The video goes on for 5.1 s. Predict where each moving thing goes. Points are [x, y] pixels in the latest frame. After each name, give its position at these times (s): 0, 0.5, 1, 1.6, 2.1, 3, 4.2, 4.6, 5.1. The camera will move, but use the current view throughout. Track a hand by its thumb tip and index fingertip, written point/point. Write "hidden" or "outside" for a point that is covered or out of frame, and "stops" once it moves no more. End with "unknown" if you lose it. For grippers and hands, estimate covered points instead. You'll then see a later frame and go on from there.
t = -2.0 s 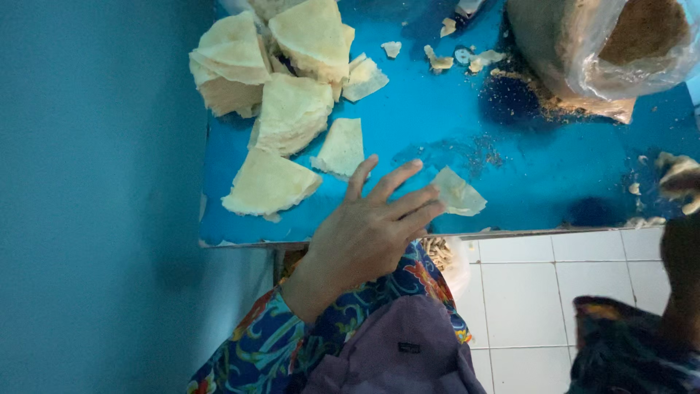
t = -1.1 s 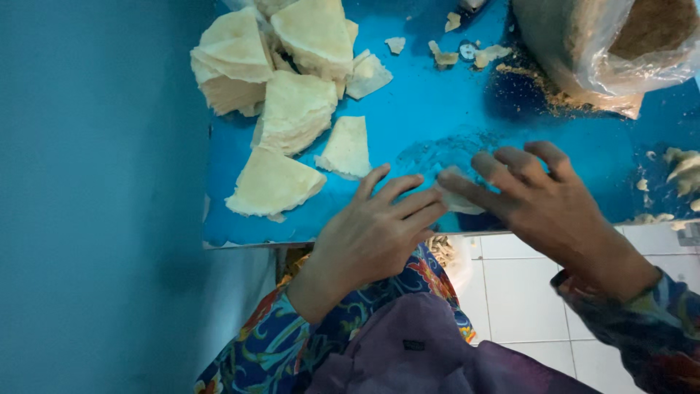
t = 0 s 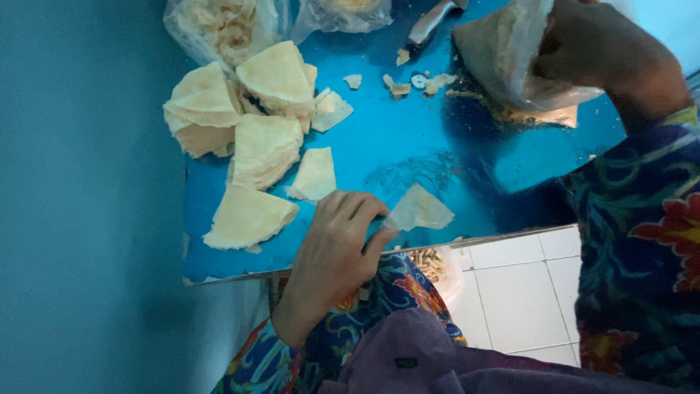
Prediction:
thin pastry wrapper: [420, 210] [415, 211] [404, 213] [424, 209] [419, 208] [416, 196] [418, 203] [410, 195] [498, 189]
thin pastry wrapper: [314, 175] [314, 175] [314, 175] [314, 175] [314, 175] [314, 175] [314, 175] [325, 179] [340, 183]
left hand: [393, 232]/[381, 218] [393, 232]/[379, 220] [390, 221]/[377, 222] [408, 221]/[400, 217] [409, 239]/[421, 221] [408, 229]/[410, 218] [418, 236]/[403, 210] [339, 175]/[331, 151] [329, 168]/[329, 159]
right hand: [528, 67]/[527, 42] [532, 74]/[541, 33] [418, 223]/[417, 201] [455, 210]/[454, 174] [454, 219]/[446, 172] [442, 216]/[432, 178] [453, 219]/[436, 190] [425, 198]/[419, 142] [492, 192]/[503, 142]

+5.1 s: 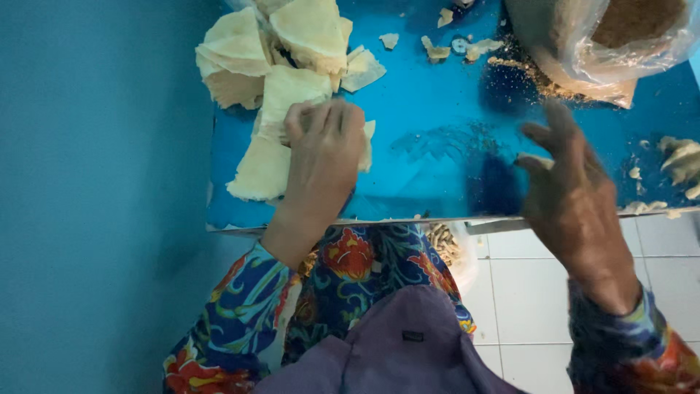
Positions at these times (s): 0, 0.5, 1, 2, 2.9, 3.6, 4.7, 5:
thin pastry wrapper: hidden hidden hidden [431, 197] [424, 202] [457, 180] [458, 193] [466, 209]
thin pastry wrapper: [365, 146] [439, 204] [490, 92] [416, 169] [418, 170] [403, 181] [342, 169] [342, 169]
left hand: [356, 128]/[357, 118] [370, 167]/[371, 151] [386, 169]/[387, 150] [418, 189]/[427, 171] [415, 190]/[421, 180] [388, 170]/[389, 166] [438, 232]/[440, 196] [459, 216]/[455, 208]
right hand: [526, 167]/[547, 111] [448, 177]/[430, 108] [488, 99]/[477, 38] [436, 188]/[459, 133] [439, 191]/[467, 127] [483, 161]/[479, 125] [656, 180]/[672, 151] [657, 186]/outside

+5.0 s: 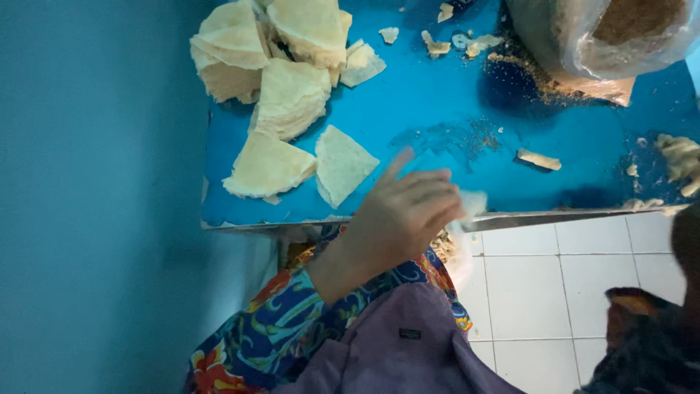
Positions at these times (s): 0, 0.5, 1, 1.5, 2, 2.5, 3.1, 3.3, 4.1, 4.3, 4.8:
thin pastry wrapper: [468, 206] [408, 264] [375, 239] [422, 267] [447, 225] [442, 211] [444, 211] [447, 207] [439, 185] [448, 181] [445, 179]
left hand: [461, 213]/[456, 205] [459, 184]/[454, 169] [390, 251]/[377, 246] [410, 266]/[415, 254] [439, 241]/[447, 216] [421, 220]/[426, 218] [436, 215]/[432, 199] [434, 210]/[442, 196] [423, 202]/[414, 178] [417, 204]/[426, 174] [440, 223]/[437, 193]
right hand: [655, 184]/outside [490, 186]/[530, 107] [558, 190]/[596, 150] [521, 220]/[546, 177] [478, 227]/[506, 165] [477, 195]/[504, 131] [464, 192]/[464, 130] [475, 189]/[475, 130] [472, 162]/[481, 106] [489, 150]/[505, 92] [515, 168]/[460, 143]

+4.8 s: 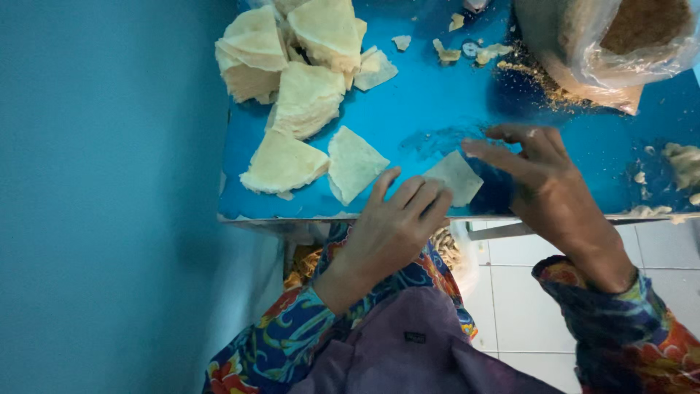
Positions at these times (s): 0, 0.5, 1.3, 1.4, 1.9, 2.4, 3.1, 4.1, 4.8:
thin pastry wrapper: [454, 180] [457, 179] [484, 182] [461, 175] [461, 175] [461, 175] [449, 183] [452, 179] [457, 163]
left hand: [448, 222]/[446, 192] [457, 220]/[457, 197] [478, 172]/[471, 169] [480, 207]/[469, 188] [431, 182]/[420, 174] [425, 179]/[416, 181] [425, 177]/[418, 182] [433, 201]/[444, 191] [447, 181]/[450, 179]
right hand: [522, 170]/[469, 145] [504, 172]/[469, 142] [660, 85]/[663, 65] [673, 32]/[689, 4] [578, 40]/outside [591, 69]/[616, 35] [488, 198]/[498, 156] [475, 201]/[480, 151] [469, 183]/[475, 128]

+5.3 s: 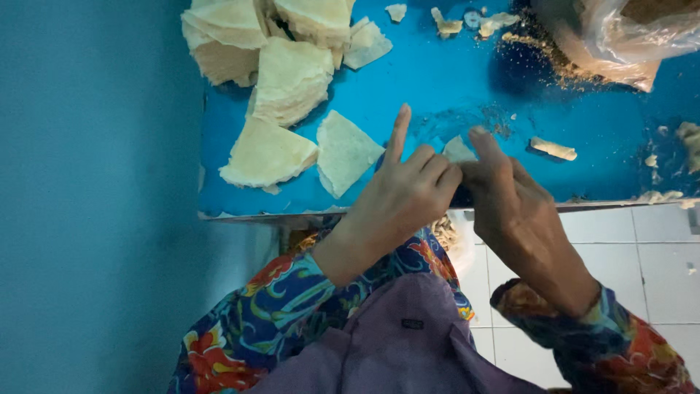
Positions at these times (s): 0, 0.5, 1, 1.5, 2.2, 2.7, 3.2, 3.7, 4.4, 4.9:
thin pastry wrapper: [458, 153] [459, 166] [465, 166] [460, 147] [534, 164] [536, 156] [538, 149] stops
thin pastry wrapper: [345, 152] [345, 152] [345, 152] [345, 152] [375, 132] [442, 187] [487, 111] [462, 174] [423, 158] [428, 157]
left hand: [439, 179]/[441, 180] [441, 161]/[449, 157] [441, 165]/[448, 156] [466, 167]/[441, 104] [366, 121]/[360, 122] [426, 154]/[421, 144] [396, 139]/[413, 125] [430, 165]/[449, 161] [394, 170]/[396, 155] [417, 188]/[417, 175]
right hand: [477, 182]/[478, 138] [481, 171]/[483, 113] [482, 169]/[491, 101] [512, 180]/[480, 104] [559, 168]/[574, 121] [463, 184]/[484, 96] [510, 106]/[545, 17] [484, 151]/[504, 81] [492, 169]/[511, 111] [448, 167]/[453, 118]

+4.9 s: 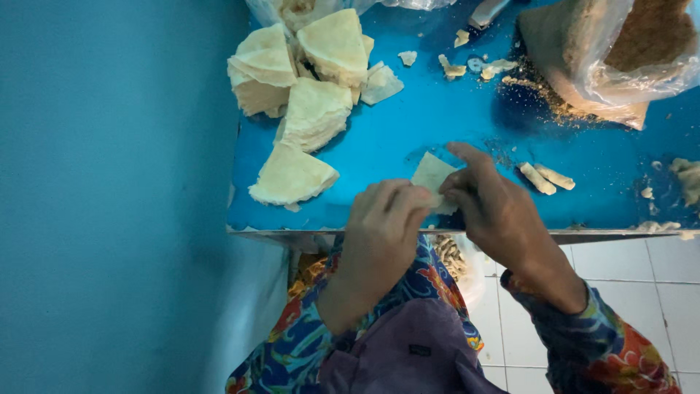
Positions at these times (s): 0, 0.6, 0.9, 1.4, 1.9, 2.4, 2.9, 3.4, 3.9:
thin pastry wrapper: [434, 181] [447, 187] [384, 177] [373, 170] stops
thin pastry wrapper: [446, 200] [495, 116] [489, 122] [454, 176] [495, 167] [463, 202] stops
left hand: [425, 209]/[425, 197] [433, 219]/[429, 199] [378, 189]/[364, 188] [462, 211]/[452, 192] [463, 168]/[463, 164] [444, 220]/[436, 219] [437, 237]/[438, 225] [437, 231]/[438, 222] [433, 231]/[435, 220]
right hand: [453, 192]/[457, 148] [536, 90]/[564, 36] [510, 163]/[517, 78] [486, 191]/[481, 142] [526, 169]/[532, 92] [485, 206]/[450, 174] [500, 181]/[465, 150] [579, 177]/[544, 161] [622, 30]/[637, 1]

